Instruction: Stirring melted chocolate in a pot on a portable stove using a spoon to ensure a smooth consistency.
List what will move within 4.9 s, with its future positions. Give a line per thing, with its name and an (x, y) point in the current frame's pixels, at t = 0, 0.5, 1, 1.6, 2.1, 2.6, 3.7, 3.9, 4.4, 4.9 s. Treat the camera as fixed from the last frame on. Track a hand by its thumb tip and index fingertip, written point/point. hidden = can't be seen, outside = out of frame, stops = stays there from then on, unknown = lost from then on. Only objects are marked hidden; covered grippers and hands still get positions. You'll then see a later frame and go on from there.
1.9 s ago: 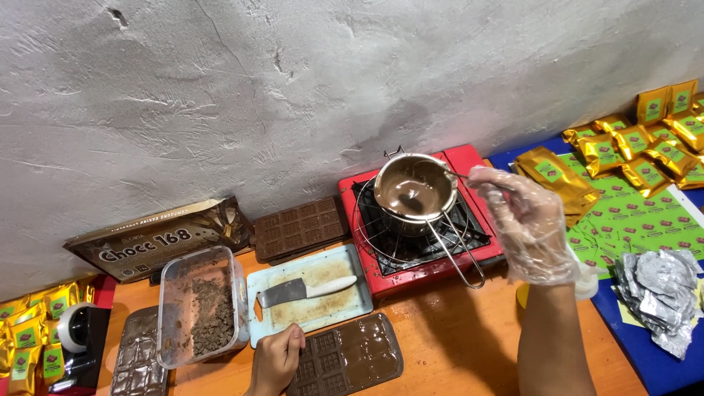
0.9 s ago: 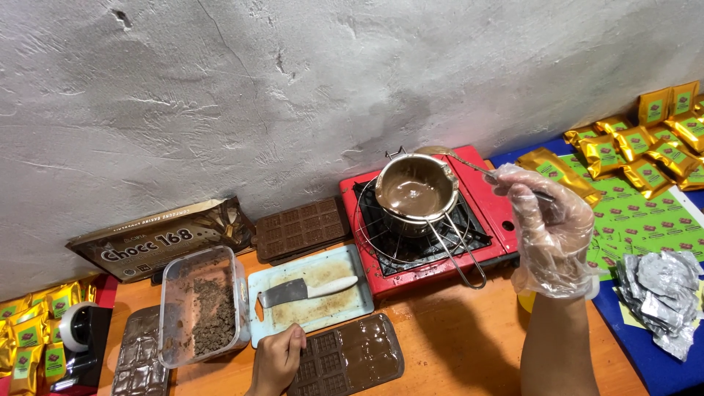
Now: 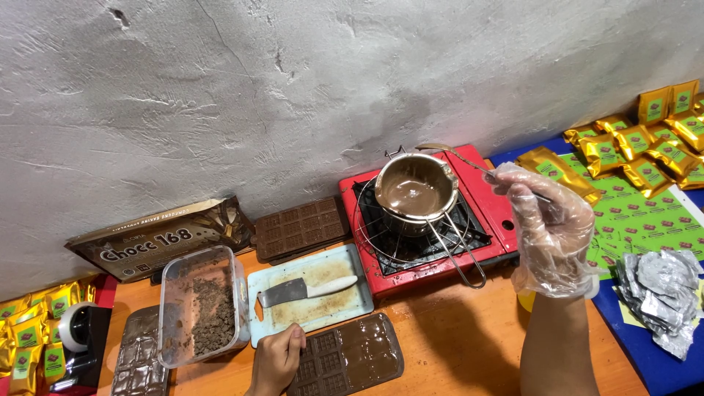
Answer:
metal spoon: (475, 166) (454, 190) (449, 192) (453, 187) (449, 204) (443, 202) (442, 185) stops
right hand: (515, 188)/(503, 178) (478, 196)/(465, 183) (459, 201)/(453, 191) (467, 193)/(459, 183) (460, 200)/(451, 197) (454, 198)/(442, 193) (457, 186)/(447, 173) (469, 182)/(455, 176) (451, 194)/(444, 178) (463, 187)/(452, 182)

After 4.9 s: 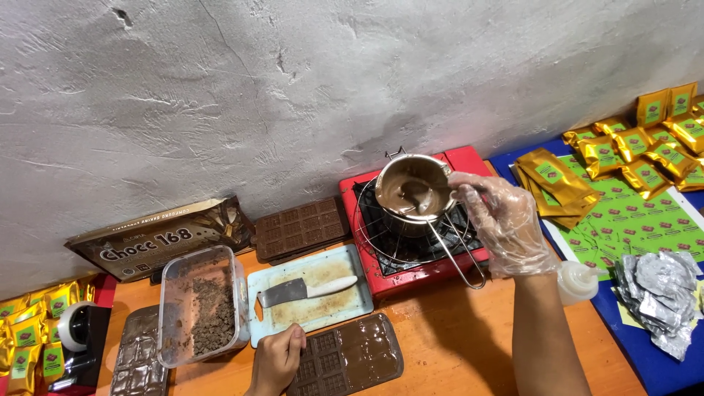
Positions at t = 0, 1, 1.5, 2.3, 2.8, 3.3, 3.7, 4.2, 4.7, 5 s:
right hand: (463, 188)/(452, 183) (465, 185)/(455, 180) (475, 180)/(464, 181) (474, 182)/(456, 184) (476, 181)/(458, 185) (480, 180)/(463, 186) (455, 193)/(453, 183) (461, 190)/(457, 184) (457, 198)/(450, 189) (457, 191)/(450, 175)

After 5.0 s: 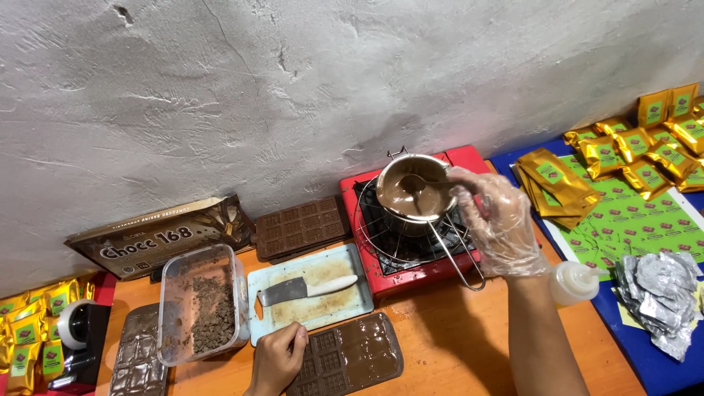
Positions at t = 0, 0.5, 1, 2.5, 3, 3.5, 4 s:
metal spoon: (443, 185) (440, 201) (445, 201) (445, 188) (445, 180) (460, 185) (453, 197)
right hand: (458, 191)/(451, 175) (461, 197)/(444, 191) (445, 207)/(439, 192) (465, 184)/(455, 176) (462, 186)/(452, 175) (483, 177)/(471, 173) (475, 181)/(458, 189)

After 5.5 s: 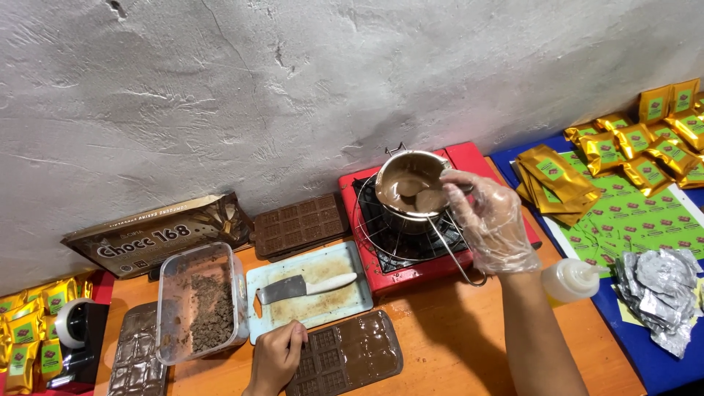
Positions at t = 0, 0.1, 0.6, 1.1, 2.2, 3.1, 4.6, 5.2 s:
metal spoon: (450, 194) (447, 184) (449, 194) (453, 190) (433, 193) (436, 190) (438, 188) (457, 186)
right hand: (449, 186)/(442, 179) (464, 177)/(457, 173) (451, 188)/(445, 178) (473, 178)/(457, 182) (446, 190)/(437, 186) (458, 183)/(446, 183) (457, 186)/(444, 181) (479, 182)/(468, 177)

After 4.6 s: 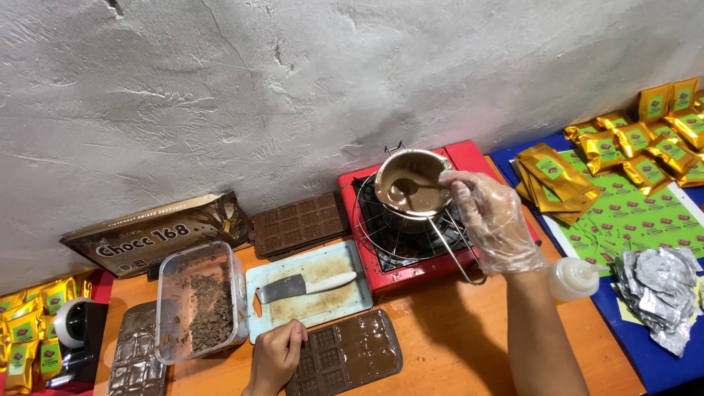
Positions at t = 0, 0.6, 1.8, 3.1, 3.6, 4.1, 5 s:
metal spoon: (438, 187) (457, 186) (455, 182) (444, 177) (441, 181) (461, 185) (456, 192)
right hand: (457, 185)/(443, 180) (478, 181)/(467, 177) (466, 186)/(459, 174) (464, 181)/(452, 175) (457, 193)/(447, 182) (485, 178)/(471, 179) (477, 173)/(461, 179)

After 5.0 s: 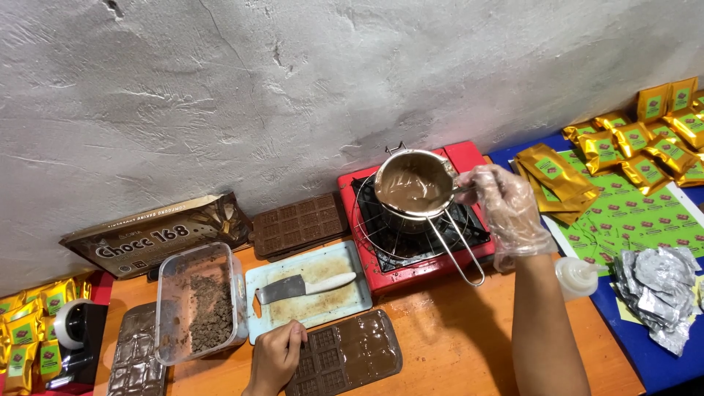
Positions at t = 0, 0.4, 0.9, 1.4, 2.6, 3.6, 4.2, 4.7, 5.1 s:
metal spoon: (455, 191) (446, 175) (460, 157) (465, 149) (466, 152) (452, 195) (459, 182) (457, 171) (450, 189)
right hand: (476, 172)/(460, 178) (485, 167)/(466, 164) (516, 167)/(495, 160) (532, 170)/(510, 159) (528, 169)/(506, 162) (484, 176)/(465, 179) (492, 167)/(474, 173) (494, 165)/(477, 167) (482, 168)/(464, 176)

